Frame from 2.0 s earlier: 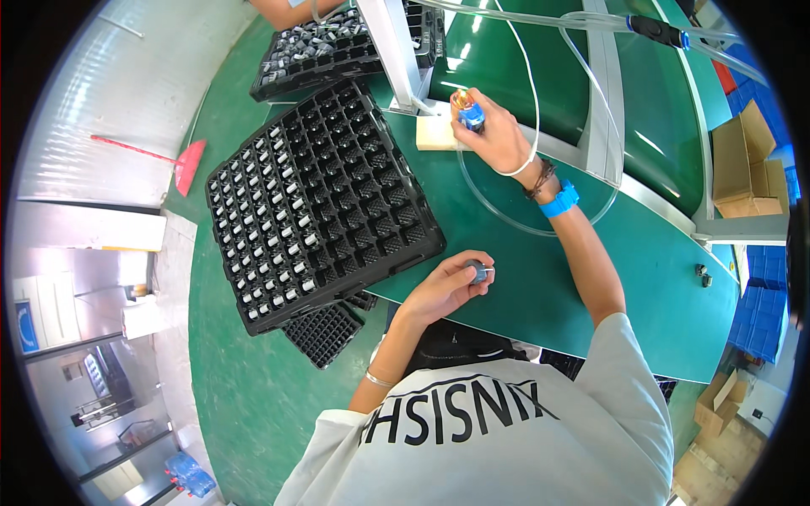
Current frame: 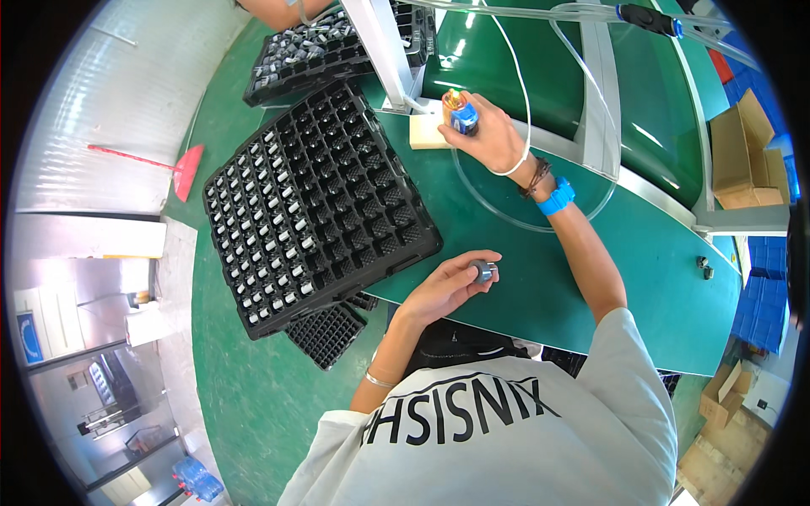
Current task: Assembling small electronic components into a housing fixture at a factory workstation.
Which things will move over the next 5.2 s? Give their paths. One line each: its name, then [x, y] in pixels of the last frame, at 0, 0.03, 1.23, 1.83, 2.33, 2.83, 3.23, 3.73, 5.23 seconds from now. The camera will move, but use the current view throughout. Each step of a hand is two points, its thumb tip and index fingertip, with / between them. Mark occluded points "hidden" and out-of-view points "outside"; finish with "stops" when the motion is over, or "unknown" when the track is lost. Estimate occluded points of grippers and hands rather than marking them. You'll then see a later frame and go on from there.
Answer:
blue and amber tester fixture with white cable: [462, 114] [460, 113] [442, 213] [486, 182] [466, 114] [462, 115] [457, 116] [454, 123] [477, 103]
small grey two-pin plug adapter: [483, 271] [483, 270] [422, 276] [457, 214] hidden hidden hidden hidden [424, 175]
small grey two-pin plug adapter: hidden hidden hidden hidden [300, 239] [307, 245] [340, 277] [367, 288] [456, 122]
left hand: [473, 270]/[493, 261] [474, 270]/[493, 261] [423, 295]/[406, 264] [405, 277]/[377, 247] [302, 240]/[299, 234] [289, 243]/[291, 248] [316, 271]/[332, 263] [341, 284]/[366, 274] [323, 226]/[307, 208]
right hand: [447, 127]/[457, 104] [446, 126]/[456, 104] [444, 197]/[409, 206] [490, 168]/[464, 152] [453, 126]/[459, 105] [447, 129]/[456, 103] [444, 128]/[453, 106] [441, 137]/[445, 106] [465, 112]/[458, 101]

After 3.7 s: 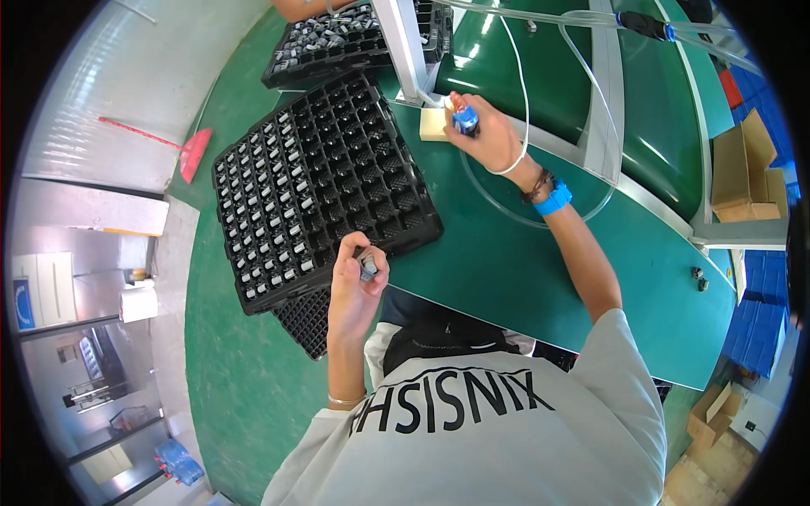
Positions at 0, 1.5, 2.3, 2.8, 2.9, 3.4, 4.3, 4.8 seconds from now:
blue and amber tester fixture with white cable: [463, 116] [487, 98] [469, 112] [456, 169] [458, 168] [451, 172] [476, 111] [469, 111]
small grey two-pin plug adapter: [367, 267] [463, 116] hidden hidden hidden hidden [448, 180] [448, 180]
small grey two-pin plug adapter: hidden hidden [300, 200] [354, 214] [363, 209] [423, 220] hidden hidden
left hand: [342, 258]/[367, 251] [329, 203]/[316, 184] [287, 197]/[291, 198] [344, 216]/[356, 190] [356, 213]/[366, 184] [425, 232]/[410, 210] [296, 190]/[291, 176] [289, 177]/[286, 180]
right hand: [450, 128]/[456, 100] [475, 105]/[468, 95] [454, 129]/[468, 94] [450, 183]/[445, 161] [453, 185]/[449, 161] [442, 154]/[420, 168] [463, 119]/[470, 98] [454, 125]/[467, 95]

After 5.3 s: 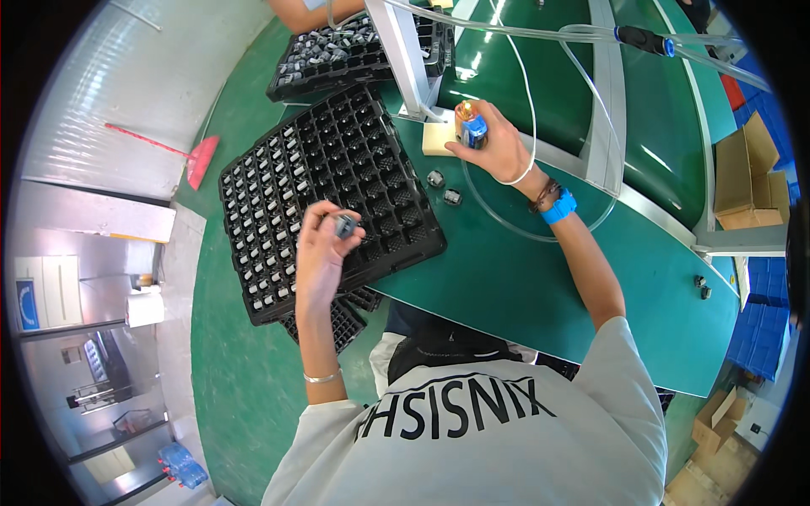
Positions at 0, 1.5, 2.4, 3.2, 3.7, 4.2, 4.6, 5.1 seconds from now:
small grey two-pin plug adapter: [344, 226] hidden hidden hidden hidden hidden hidden [420, 221]
left hand: [329, 218]/[336, 212] [588, 299]/[672, 350] [260, 310]/[196, 220] [246, 336]/[162, 234] [251, 354]/[159, 236] [244, 364]/[150, 229] [176, 366]/[117, 230] [446, 238]/[432, 187]
right hand: [454, 143]/[470, 109] [448, 152]/[464, 115] [451, 144]/[466, 104] [530, 152]/[532, 126] [586, 377]/[633, 417] [579, 149]/[571, 133] [498, 126]/[490, 89] [465, 144]/[471, 123]

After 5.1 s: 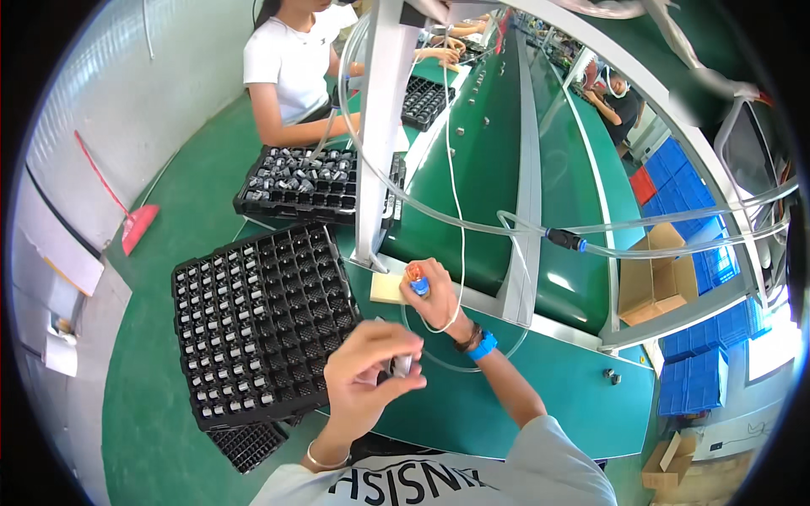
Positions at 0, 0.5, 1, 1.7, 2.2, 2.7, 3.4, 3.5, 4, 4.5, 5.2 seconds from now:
blue and amber tester fixture with white cable: [418, 281] [471, 208] [473, 196] [391, 359] [396, 354] [417, 275] [416, 276] [417, 276] [437, 242] [473, 210] [421, 365]
small grey two-pin plug adapter: [400, 366] [335, 388] [344, 407] [372, 396] [377, 381] hidden hidden hidden hidden hidden [478, 222]
small grey two-pin plug adapter: hidden hidden hidden hidden hidden [255, 302] [254, 297] [260, 299] [336, 371] [363, 386] [394, 390]
left hand: [417, 377]/[411, 342] [340, 403]/[344, 382] [343, 420]/[340, 402] [371, 391]/[363, 371] [374, 389]/[346, 358] [260, 301]/[259, 295] [247, 294]/[247, 290] [249, 295]/[249, 293] [324, 372]/[331, 351] [356, 389]/[359, 366] [391, 398]/[387, 381]
right hand: [407, 286]/[414, 268] [467, 199]/[473, 197] [461, 198]/[472, 190] [390, 333]/[367, 329] [408, 317]/[386, 311] [405, 279]/[414, 260] [397, 290]/[411, 254] [395, 291]/[410, 254] [419, 243]/[429, 230] [458, 208]/[469, 198] [413, 345]/[385, 340]

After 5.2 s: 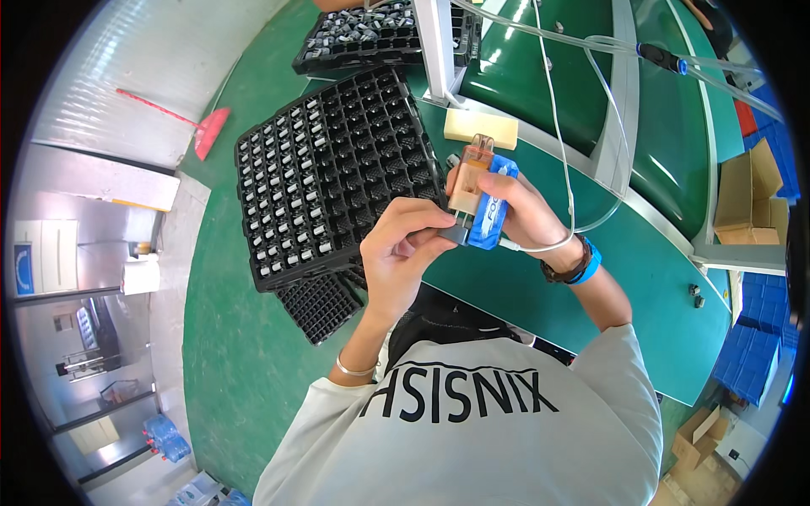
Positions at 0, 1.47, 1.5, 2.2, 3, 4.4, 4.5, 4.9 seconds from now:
blue and amber tester fixture with white cable: [482, 190] [494, 114] [492, 114] [557, 66] [474, 179] [504, 114] [508, 121] [533, 163]
small grey two-pin plug adapter: [454, 231] hidden hidden hidden [550, 51] stops
small grey two-pin plug adapter: hidden [324, 140] [329, 145] [410, 201] [446, 220] [474, 128] [473, 144] [487, 196]
small grey two-pin plug adapter: hidden hidden hidden hidden hidden [382, 177] [415, 193] [436, 218]
left hand: [451, 244]/[447, 219] [310, 132]/[314, 135] [315, 136]/[321, 139] [409, 211]/[405, 183] [453, 230]/[430, 196] [378, 150]/[387, 165] [415, 157]/[429, 181] [480, 200]/[481, 195]
right hand: [480, 177]/[452, 175] [475, 130]/[492, 99] [476, 127]/[492, 99] [536, 67]/[547, 60] [473, 168]/[442, 167] [495, 115]/[487, 108] [505, 118]/[487, 109] [526, 168]/[494, 129]

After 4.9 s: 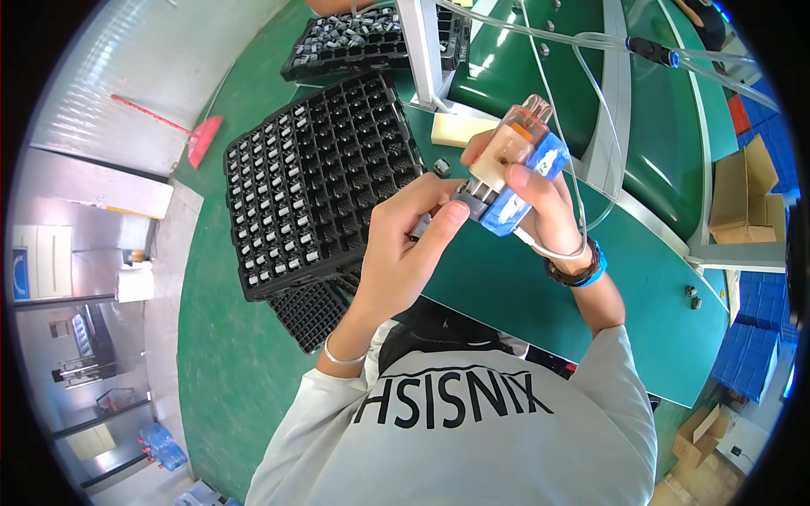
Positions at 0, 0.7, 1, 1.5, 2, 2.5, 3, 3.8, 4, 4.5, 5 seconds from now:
blue and amber tester fixture with white cable: [519, 164] [523, 129] [490, 114] [480, 116] [479, 116] [476, 117] [495, 156] [506, 160] [489, 158] [475, 175] [475, 166]
small grey two-pin plug adapter: [471, 201] [483, 149] hidden hidden hidden hidden hidden hidden hidden hidden hidden
small grey two-pin plug adapter: [419, 225] [385, 220] [346, 229] [342, 242] [368, 247] [374, 255] [371, 244] [398, 209] [430, 211] [453, 210] [449, 199]
left hand: [463, 205]/[466, 200] [442, 217]/[414, 189] [351, 233]/[344, 195] [340, 247]/[346, 228] [363, 252]/[374, 232] [366, 256]/[381, 243] [366, 247]/[373, 227] [397, 213]/[396, 189] [419, 217]/[420, 192] [452, 223]/[439, 196] [452, 222]/[417, 165]
right hand: [511, 170]/[478, 131] [514, 129]/[494, 104] [478, 124]/[483, 108] [465, 129]/[475, 100] [465, 127]/[474, 103] [464, 128]/[473, 106] [483, 170]/[489, 147] [491, 175]/[495, 150] [494, 148]/[466, 150] [483, 153]/[444, 164] [488, 144]/[457, 142]

